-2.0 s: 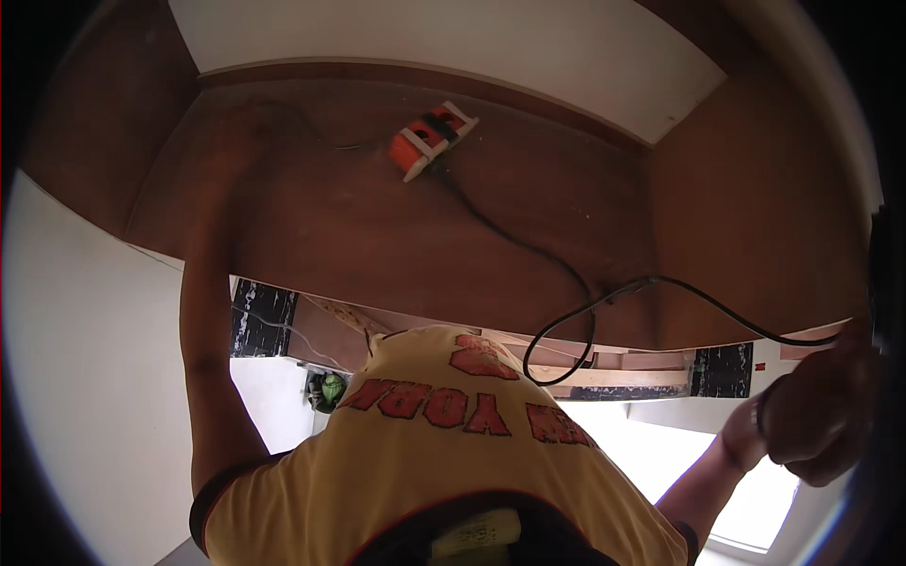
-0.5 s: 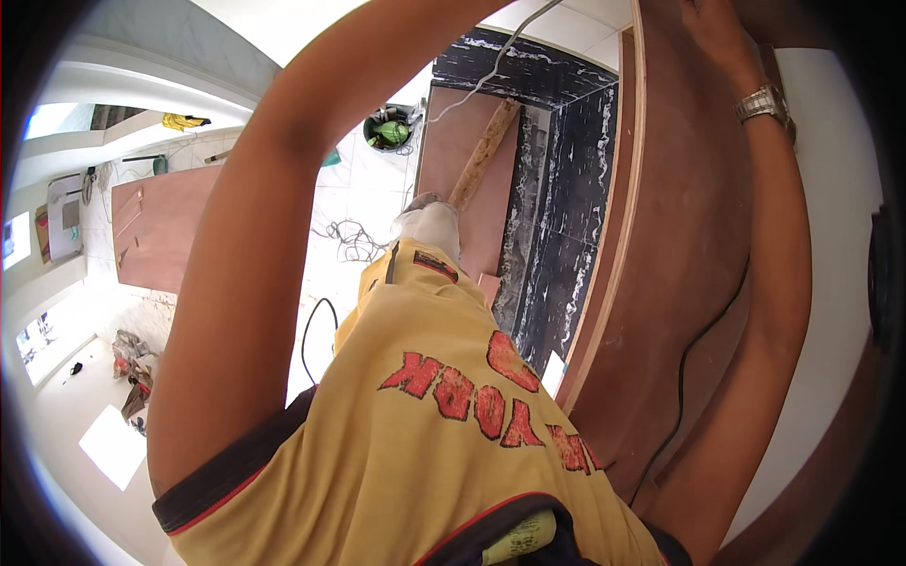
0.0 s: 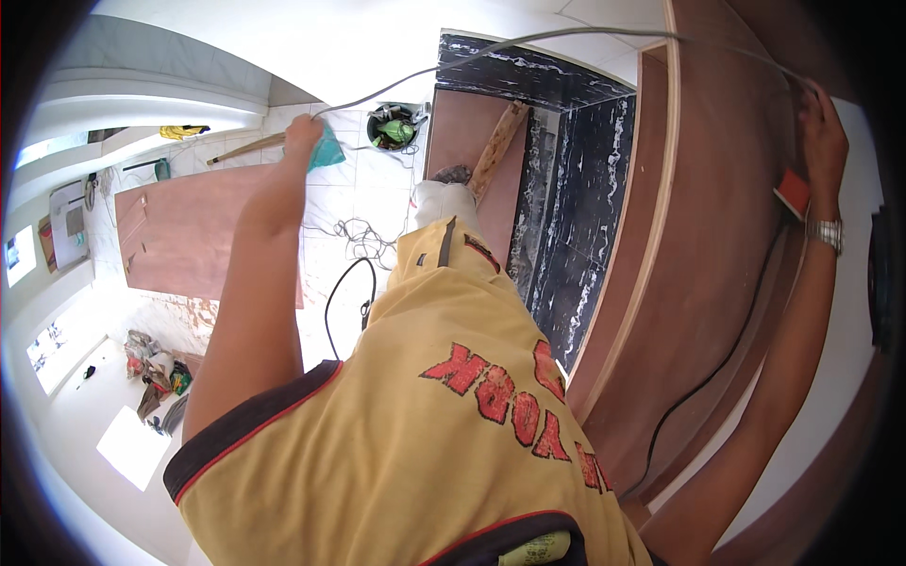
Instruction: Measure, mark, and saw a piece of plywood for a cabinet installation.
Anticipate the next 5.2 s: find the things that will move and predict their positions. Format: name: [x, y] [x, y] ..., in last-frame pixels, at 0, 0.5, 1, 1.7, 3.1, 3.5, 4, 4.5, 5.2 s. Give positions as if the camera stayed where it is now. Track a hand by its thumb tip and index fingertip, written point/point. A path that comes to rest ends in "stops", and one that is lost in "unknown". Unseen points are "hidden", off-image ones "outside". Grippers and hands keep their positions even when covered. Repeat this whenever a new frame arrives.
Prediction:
orange extension socket box: [793, 194] [793, 194] hidden hidden [811, 224] [827, 167] [831, 239] [817, 340] [817, 340]
grey extension cord: [545, 34] outside outside outside [793, 96] hidden [862, 195] hidden hidden
right hand: [808, 93]/[807, 77] [797, 103]/[795, 94] [777, 89]/[782, 83] [751, 44]/[754, 40] [789, 265]/[787, 271] [804, 195]/[800, 207] [829, 299]/[828, 309] [433, 395]/[426, 392] [353, 305]/[355, 297]

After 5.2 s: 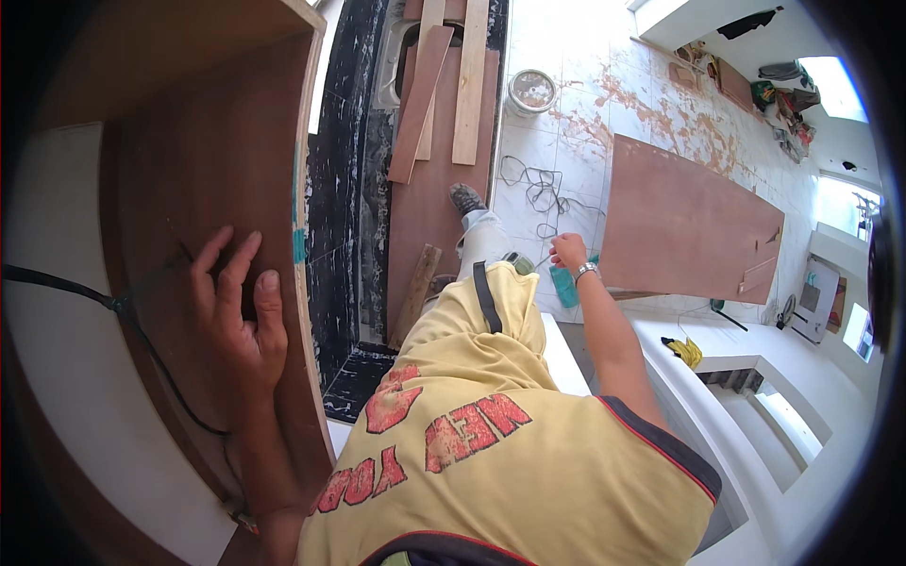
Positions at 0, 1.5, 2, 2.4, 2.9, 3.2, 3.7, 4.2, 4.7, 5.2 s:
long reddish plywood strip: [419, 105] [419, 102] [419, 93] [430, 70] [502, 91] [560, 116] [555, 144] [609, 237] [581, 253] [587, 218]
right hand: [552, 240]/[549, 244] [403, 178]/[412, 185] [404, 170]/[409, 171] [411, 130]/[415, 131] [497, 180]/[495, 175] [528, 193]/[523, 191] [511, 159]/[510, 162] [552, 262]/[542, 261] [543, 340]/[546, 343] [596, 303]/[605, 302]

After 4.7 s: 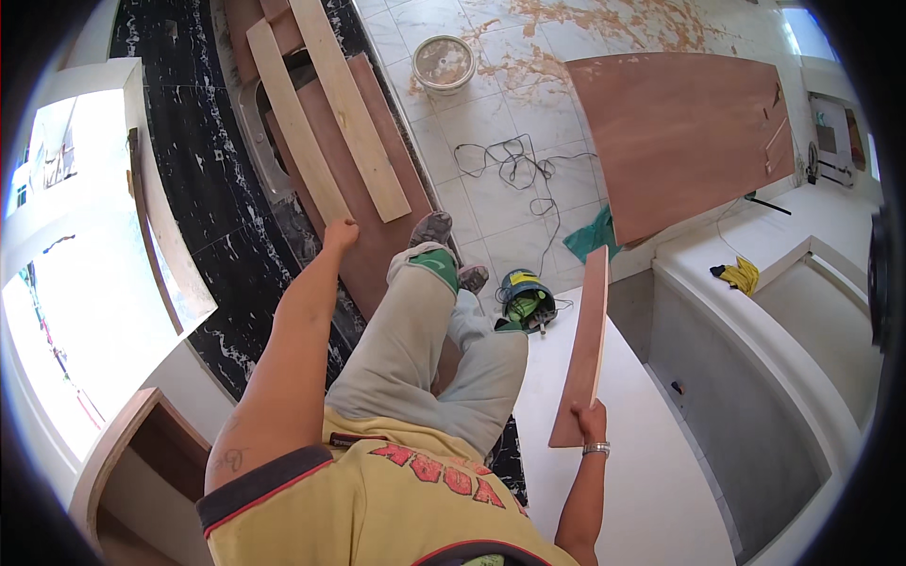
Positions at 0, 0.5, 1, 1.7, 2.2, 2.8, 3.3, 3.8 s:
long reddish plywood strip: [585, 347] [597, 253] [628, 92] [597, 33] outside outside outside outside
left hand: [354, 224]/[351, 220] [384, 138]/[357, 129] [378, 148]/[358, 137] [388, 77]/[384, 79] outside outside outside outside
right hand: [575, 403]/[581, 399] [627, 342]/[638, 335] [722, 202]/[730, 192] [626, 86]/[630, 99] [665, 9]/[674, 25] unknown

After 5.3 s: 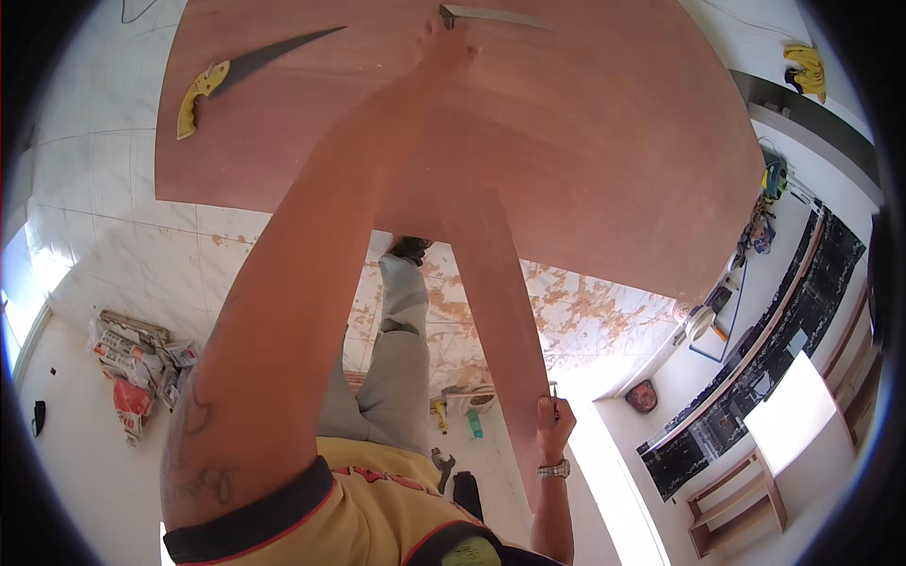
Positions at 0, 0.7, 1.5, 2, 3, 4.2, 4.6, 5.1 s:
long reddish plywood strip: [505, 318] [449, 205] [388, 158] [339, 176] stops
yellow pencil: [553, 399] [515, 249] [471, 143] [345, 162] [344, 162] [344, 165] [305, 154] [261, 160]
metal try square: [481, 16] [210, 192] [288, 180] [277, 177] [284, 177] [280, 186] [277, 227] [265, 229]
left hand: [472, 55]/[461, 27] [199, 202]/[199, 182] [262, 181]/[250, 164] [253, 185]/[243, 163] [254, 181]/[254, 166] [250, 190]/[246, 174] [274, 254]/[271, 248] [273, 192]/[278, 184]
right hand: [544, 397]/[546, 402] [504, 244]/[511, 247] [452, 161]/[462, 151] [344, 189]/[343, 175] [345, 190]/[344, 177] [346, 191]/[344, 179] [314, 182]/[307, 170] [269, 173]/[268, 171]

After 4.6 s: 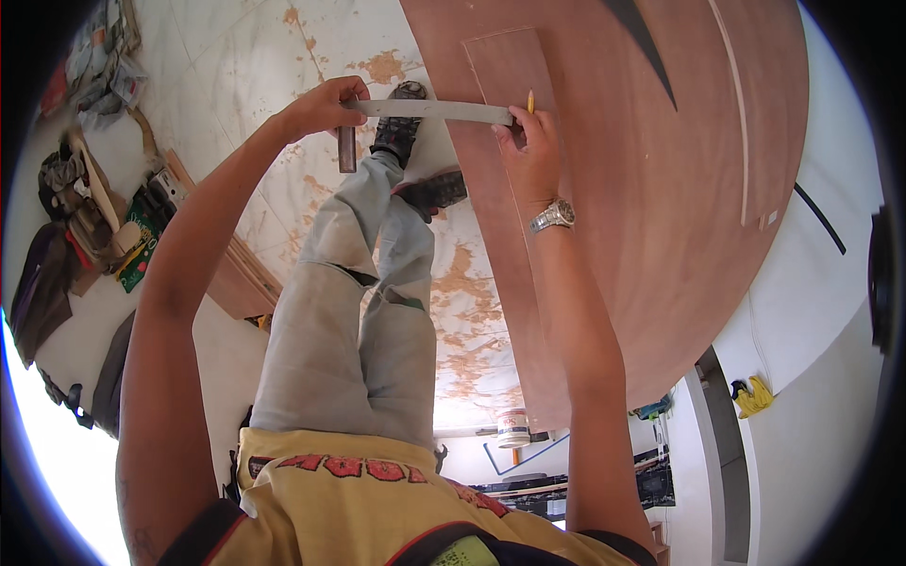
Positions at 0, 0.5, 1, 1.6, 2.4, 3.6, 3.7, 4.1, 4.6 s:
yellow pencil: [531, 105] [509, 55] [533, 42] [518, 42] [508, 49] [493, 46] [493, 46] [490, 45] [621, 273]
metal try square: [418, 109] [406, 92] [409, 80] [408, 81] [404, 83] [398, 86] [399, 86] [397, 82] [386, 91]
left hand: [364, 114]/[366, 104] [461, 79]/[463, 74] [441, 63]/[456, 50] [441, 62]/[457, 51] [439, 61]/[459, 49] [441, 61]/[459, 50] [441, 61]/[459, 49] [438, 60]/[460, 48] [429, 71]/[441, 61]
right hand: [499, 128]/[510, 114] [497, 73]/[494, 66] [525, 37]/[520, 34] [507, 43]/[506, 38] [498, 48]/[499, 43] [482, 50]/[480, 45] [483, 52]/[481, 47] [482, 50]/[479, 45] [598, 269]/[616, 261]

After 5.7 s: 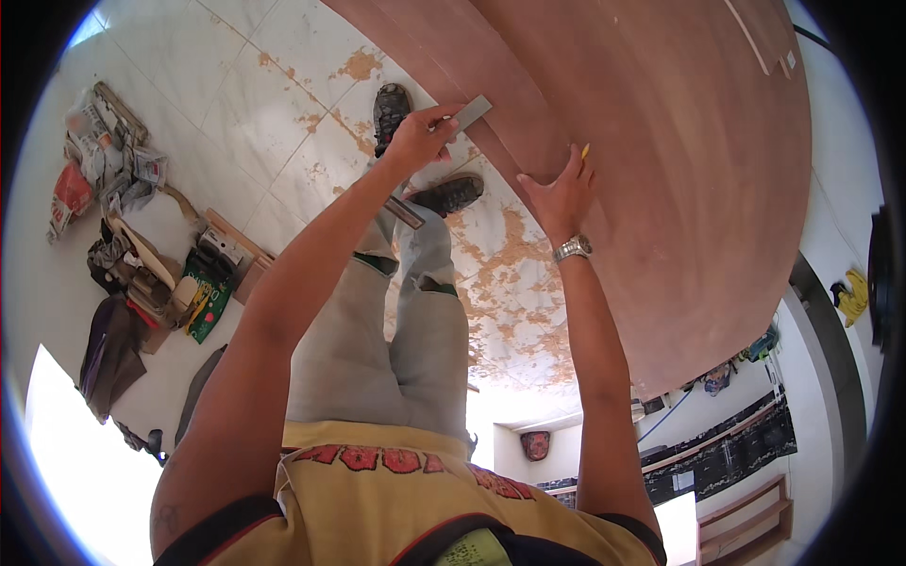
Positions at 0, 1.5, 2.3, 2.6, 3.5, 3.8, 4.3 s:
long reddish plywood strip: [517, 120] [502, 96] stops
yellow pencil: [585, 153] [498, 97] [500, 99] [494, 107] [473, 135] [425, 150] [436, 135]
metal try square: [422, 149] [425, 141] [427, 137] [425, 137] [450, 49] [482, 86] [480, 76]
left hand: [456, 122]/[463, 113] [460, 114]/[466, 103] [458, 114]/[465, 103] [457, 114]/[464, 102] [445, 128]/[468, 124] [481, 20]/[504, 11] [492, 20]/[513, 17]
right hand: [526, 177]/[575, 145] [502, 101]/[500, 93] [503, 100]/[499, 96] [497, 104]/[497, 98] [456, 140]/[453, 129] [431, 138]/[430, 131] [425, 123]/[431, 125]

